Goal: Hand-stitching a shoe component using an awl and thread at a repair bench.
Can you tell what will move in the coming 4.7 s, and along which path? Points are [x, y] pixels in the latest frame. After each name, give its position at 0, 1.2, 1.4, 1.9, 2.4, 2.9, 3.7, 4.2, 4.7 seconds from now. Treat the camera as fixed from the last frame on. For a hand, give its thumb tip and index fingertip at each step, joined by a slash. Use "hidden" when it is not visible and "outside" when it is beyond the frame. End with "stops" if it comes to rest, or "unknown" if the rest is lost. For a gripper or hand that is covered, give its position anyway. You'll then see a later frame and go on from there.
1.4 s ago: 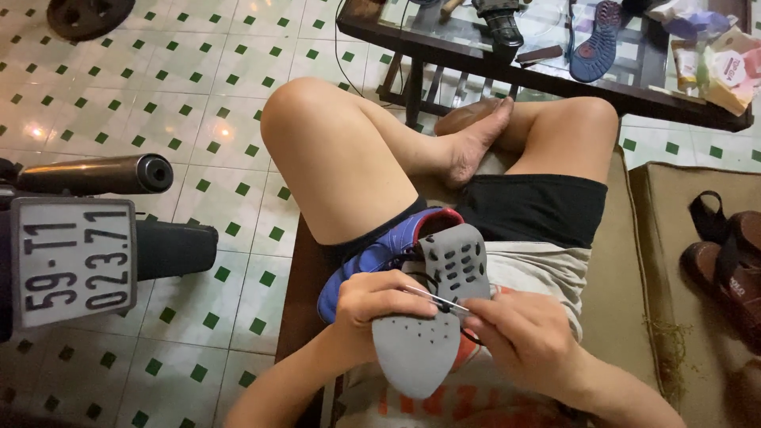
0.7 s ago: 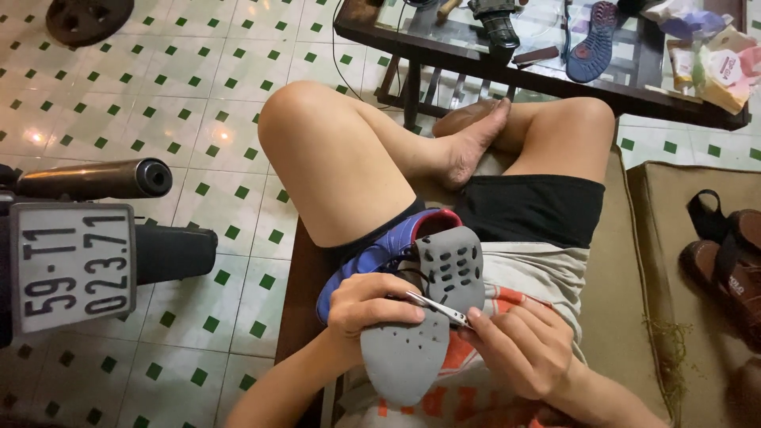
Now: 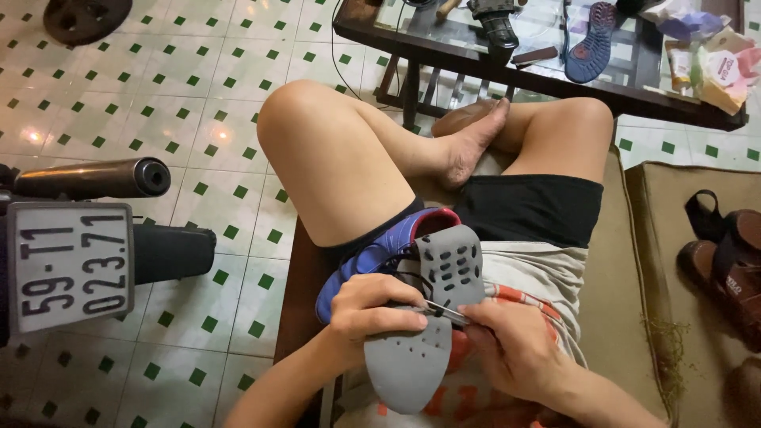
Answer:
gray perforated shoe insole: [427, 321] [429, 325] [428, 321] [427, 318] [414, 310] [402, 305] [416, 315] [407, 310] [397, 305]
slim metal stitching tool: [446, 311] [448, 326] [452, 319] [466, 322] [408, 287] [393, 284] [387, 289] [374, 280] [366, 275]
black lace cord: [419, 283] [431, 292] [431, 290] [428, 289] [443, 311] [457, 333] [472, 370] [469, 360] [460, 348]
left hand: [410, 327]/[424, 323] [414, 334]/[423, 330] [412, 329]/[423, 325] [408, 324]/[422, 319] [426, 313]/[423, 318] [391, 311]/[405, 306] [400, 309]/[406, 306] [382, 303]/[394, 301] [358, 292]/[382, 296]
right hand: [474, 329]/[462, 310] [476, 330]/[461, 345] [476, 336]/[468, 312] [501, 329]/[490, 338] [433, 302]/[434, 300] [443, 287]/[455, 293] [440, 205]/[453, 219] [448, 208]/[464, 211] [435, 204]/[437, 193]

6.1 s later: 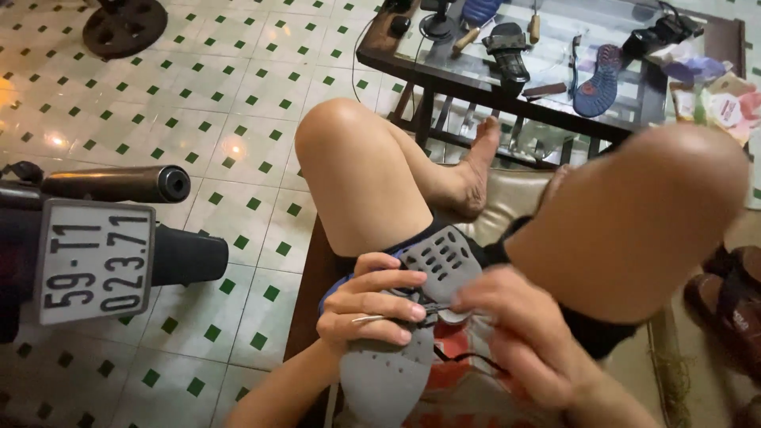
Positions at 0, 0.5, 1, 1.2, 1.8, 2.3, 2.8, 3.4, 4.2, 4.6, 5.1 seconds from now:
gray perforated shoe insole: [407, 323] [400, 327] [411, 340] [411, 337] [411, 334] [418, 337] stops
slim metal stitching tool: [388, 316] [398, 304] [463, 309] [452, 334] [457, 342] [452, 341] [446, 349] [438, 343] stops
black lace cord: [461, 357] [464, 357] [466, 357] [467, 343] [480, 356] [457, 351] [424, 324] [423, 321] stops
left hand: [392, 327]/[409, 339] [399, 325]/[413, 328] [401, 346]/[405, 345] [402, 353]/[409, 353] [405, 356]/[411, 352] [419, 352]/[420, 352] [414, 356]/[419, 353] [415, 354]/[419, 349] [413, 350]/[418, 347] [415, 352]/[420, 350] [414, 355]/[422, 353]
right hand: [491, 334]/[447, 308] [431, 299]/[424, 298] [493, 315]/[471, 290] [479, 334]/[463, 316] [489, 344]/[471, 328] [469, 351]/[463, 333] [465, 352]/[455, 348] [463, 348]/[449, 350] [460, 346]/[442, 344] [457, 349]/[447, 352] [460, 347]/[447, 330]

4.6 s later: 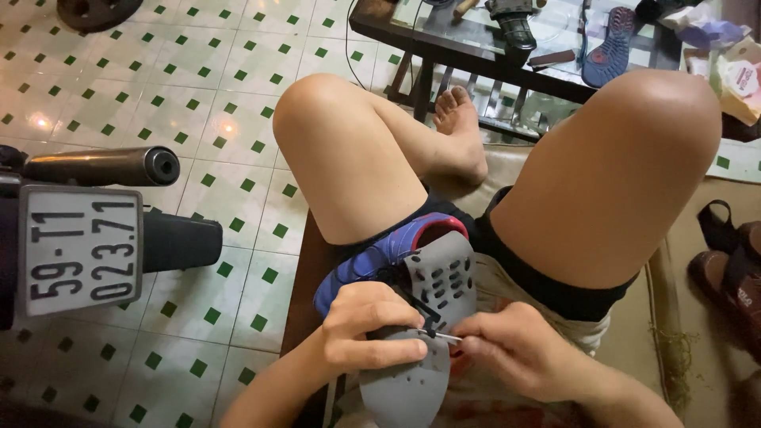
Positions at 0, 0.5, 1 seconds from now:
right hand: [465, 342]/[453, 344] [468, 340]/[454, 322] [469, 343]/[455, 320]

